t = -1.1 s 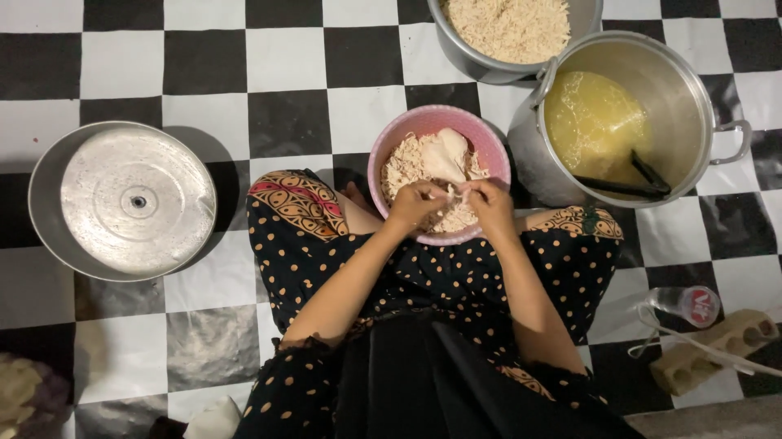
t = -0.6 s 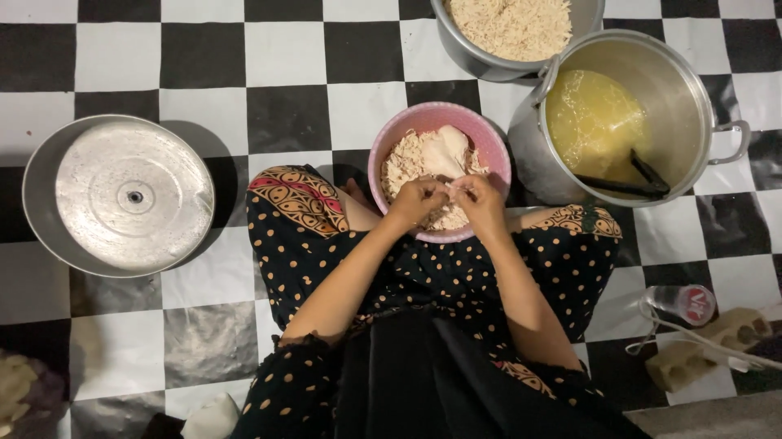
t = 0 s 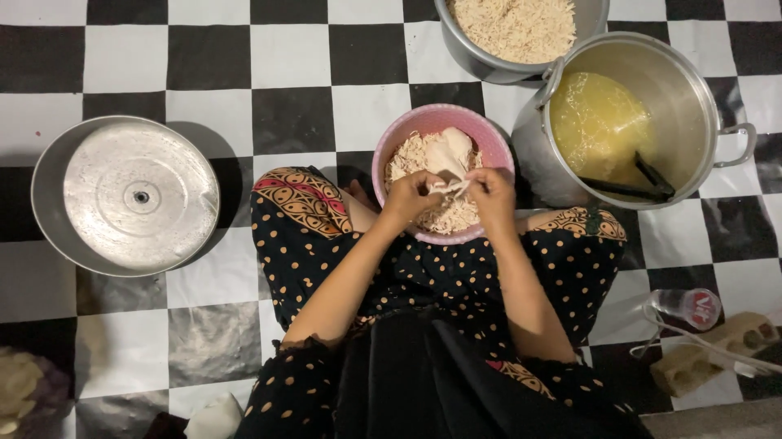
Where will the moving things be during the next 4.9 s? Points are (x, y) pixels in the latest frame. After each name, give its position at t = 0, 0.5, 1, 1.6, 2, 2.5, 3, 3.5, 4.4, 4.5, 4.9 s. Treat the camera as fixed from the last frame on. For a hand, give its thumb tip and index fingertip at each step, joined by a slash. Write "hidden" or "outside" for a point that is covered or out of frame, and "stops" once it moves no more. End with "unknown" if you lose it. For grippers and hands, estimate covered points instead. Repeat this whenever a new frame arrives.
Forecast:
left hand: (443, 202)/(442, 187) (441, 198)/(442, 189) (443, 197)/(442, 199) (446, 203)/(442, 192) (444, 203)/(443, 186) (442, 197)/(442, 162) (441, 193)/(432, 151) (440, 192)/(430, 152) (451, 187)/(442, 182) (452, 182)/(443, 177) (448, 188)/(445, 180)
right hand: (469, 188)/(463, 178) (472, 192)/(468, 183) (465, 195)/(457, 185) (453, 190)/(452, 180) (450, 195)/(449, 186) (458, 192)/(455, 183) (465, 188)/(459, 181) (455, 195)/(450, 182) (460, 188)/(460, 173) (460, 185)/(460, 168) (475, 183)/(469, 173)

